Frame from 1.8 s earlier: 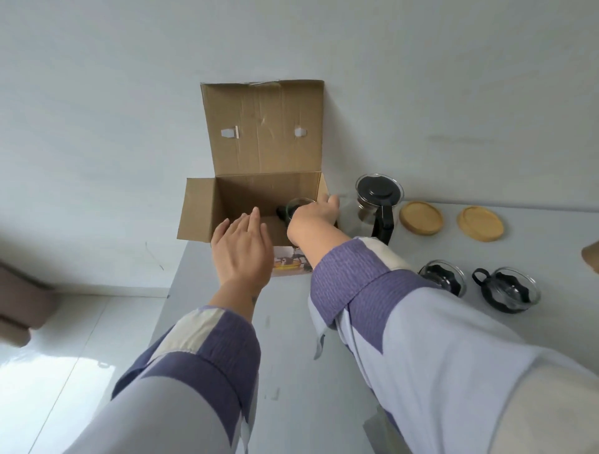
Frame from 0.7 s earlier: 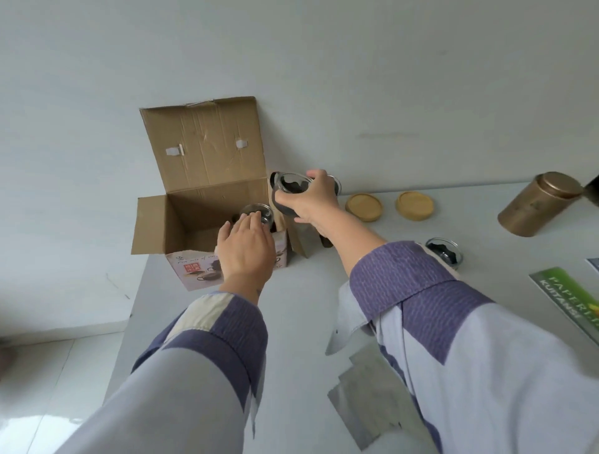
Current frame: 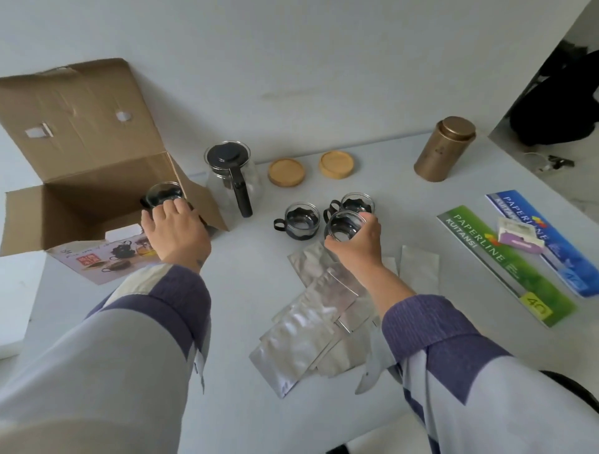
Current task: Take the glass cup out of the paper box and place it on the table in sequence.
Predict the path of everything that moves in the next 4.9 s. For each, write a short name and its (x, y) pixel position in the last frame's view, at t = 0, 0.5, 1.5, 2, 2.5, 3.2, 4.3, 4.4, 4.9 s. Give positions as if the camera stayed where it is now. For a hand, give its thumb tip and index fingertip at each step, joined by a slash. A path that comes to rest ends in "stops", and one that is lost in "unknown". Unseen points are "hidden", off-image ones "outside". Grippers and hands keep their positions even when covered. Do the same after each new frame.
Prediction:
glass cup with black handle: (344, 227) (348, 241) stops
glass cup with black handle: (164, 197) (164, 197) (164, 197) (148, 200) (157, 201) (134, 169) (262, 251) (262, 251) (257, 249)
left hand: (191, 212)/(176, 204) (191, 214)/(176, 205) (138, 210)/(131, 193) (97, 227)/(83, 214) (95, 230)/(83, 217) (102, 227)/(88, 216) (163, 232)/(169, 210) (163, 233)/(170, 217) (155, 227)/(155, 215)
right hand: (326, 239)/(356, 213) (335, 251)/(361, 225) (215, 214)/(226, 181) (151, 201)/(146, 177) (155, 209)/(156, 175) (114, 190)/(147, 156) (247, 264)/(275, 238) (247, 264)/(276, 237) (224, 226)/(231, 204)

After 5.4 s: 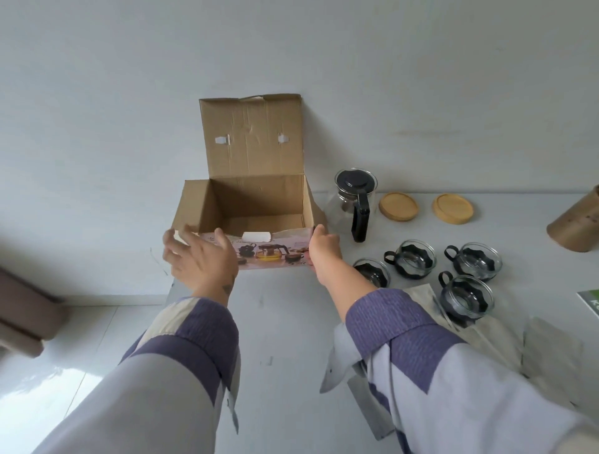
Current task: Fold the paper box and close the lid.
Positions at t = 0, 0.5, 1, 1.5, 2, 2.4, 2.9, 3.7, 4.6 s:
red cardboard tea set box: (257, 217) (238, 221) (229, 222) (243, 226) (252, 224) (254, 224) (254, 223) (257, 222) (260, 221)
left hand: (215, 232)/(185, 230) (187, 237)/(177, 238) (178, 240)/(163, 239) (196, 237)/(182, 232) (204, 224)/(200, 214) (201, 224)/(203, 211) (203, 220)/(203, 211) (199, 225)/(199, 215) (204, 226)/(205, 216)
right hand: (320, 227)/(318, 239) (292, 232)/(292, 242) (307, 221)/(332, 219) (275, 223)/(266, 203) (283, 220)/(280, 213) (287, 155)/(308, 150) (274, 144)/(293, 140) (295, 216)/(294, 191) (295, 222)/(282, 208)

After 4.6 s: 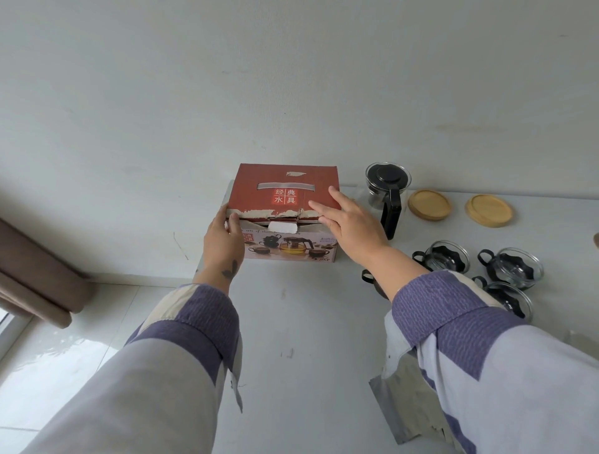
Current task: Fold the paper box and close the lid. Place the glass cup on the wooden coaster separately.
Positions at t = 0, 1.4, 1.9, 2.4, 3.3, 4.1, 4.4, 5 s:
red cardboard tea set box: (285, 212) (280, 198) stops
round wooden coaster: (490, 209) (490, 209) (490, 209) (490, 209) (490, 206) (523, 244) (515, 245) (518, 246)
left hand: (232, 213)/(232, 203) (290, 195)/(285, 168) (439, 257)/(444, 238) (464, 302)/(461, 283) (464, 309)/(462, 293) stops
right hand: (324, 215)/(311, 199) (374, 214)/(361, 203) (507, 241)/(488, 234) (532, 232)/(517, 226) (477, 217)/(494, 200) (516, 259)/(516, 240) (518, 263)/(506, 242) (527, 293)/(535, 258)

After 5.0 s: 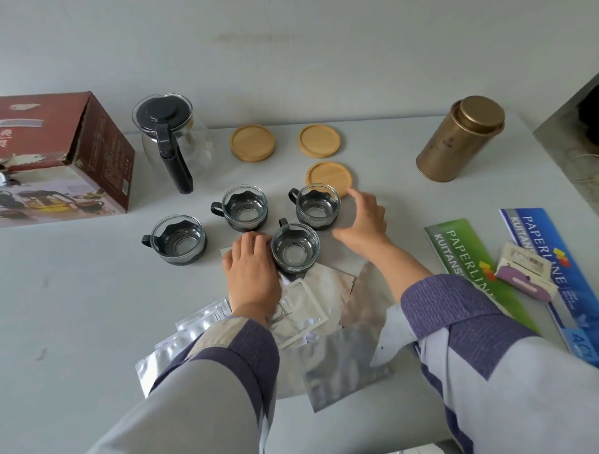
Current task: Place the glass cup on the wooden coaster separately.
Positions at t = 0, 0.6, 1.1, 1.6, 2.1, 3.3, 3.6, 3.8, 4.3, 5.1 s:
glass cup with black handle: (295, 247) (295, 247) (295, 247) (295, 247) (295, 247) (297, 246) (325, 208) (334, 183) (336, 173) (334, 172)
glass cup with black handle: (317, 206) (318, 205) (332, 172) (325, 132) stops
left hand: (264, 258)/(266, 244) (264, 255)/(266, 242) (264, 256)/(266, 244) (265, 261)/(267, 246) (265, 260)/(267, 245) (265, 260)/(266, 243) (265, 248)/(266, 245) stops
right hand: (334, 229)/(346, 190) (304, 221)/(331, 191) (318, 187)/(347, 161) (310, 144)/(336, 128) (307, 147)/(341, 125) (281, 269)/(317, 236) (309, 226)/(339, 198) (321, 203)/(348, 173) (318, 189)/(359, 160) (315, 188)/(359, 159)

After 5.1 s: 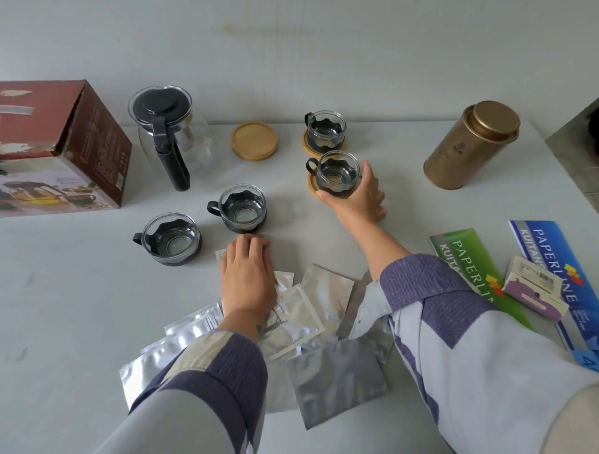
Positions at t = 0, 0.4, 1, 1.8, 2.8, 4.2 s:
glass cup with black handle: (242, 209) (242, 209) (242, 209) (242, 209) (242, 209) (243, 197)
round wooden coaster: (255, 139) (255, 139) (255, 139) (249, 138) (262, 177) (258, 180)
left hand: (264, 249)/(265, 247) (256, 268)/(262, 245) (131, 276)/(134, 249) (160, 220)/(156, 194) stops
right hand: (318, 190)/(365, 162) (284, 210)/(315, 173) (245, 165)/(259, 149) (235, 148)/(266, 126) (257, 193)/(286, 153) (226, 217)/(264, 189)

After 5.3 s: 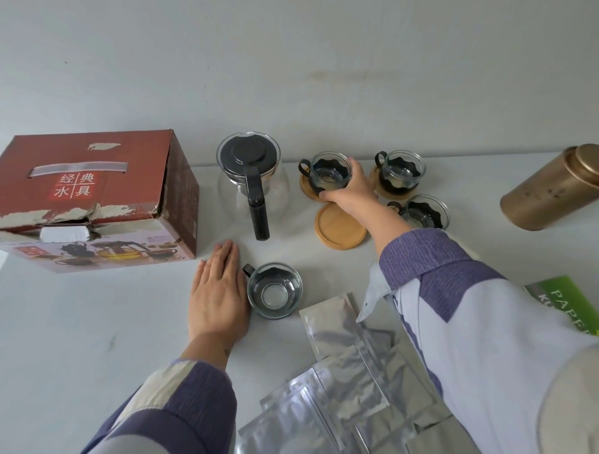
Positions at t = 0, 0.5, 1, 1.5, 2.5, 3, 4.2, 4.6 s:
glass cup with black handle: (274, 290) (274, 290) (274, 290) (275, 292) (349, 219) stops
left hand: (240, 269)/(233, 245) (239, 269)/(233, 243) (238, 272)/(231, 243) (237, 272)/(232, 243) (237, 269)/(230, 241) (237, 270)/(231, 242) (243, 282)/(246, 245) (396, 253)/(408, 231)
right hand: (317, 194)/(349, 157) (340, 227)/(371, 189) (266, 330)/(304, 280) (251, 317)/(299, 272) (329, 237)/(361, 206) (332, 236)/(358, 204) (349, 272)/(366, 235) (490, 262)/(478, 237)

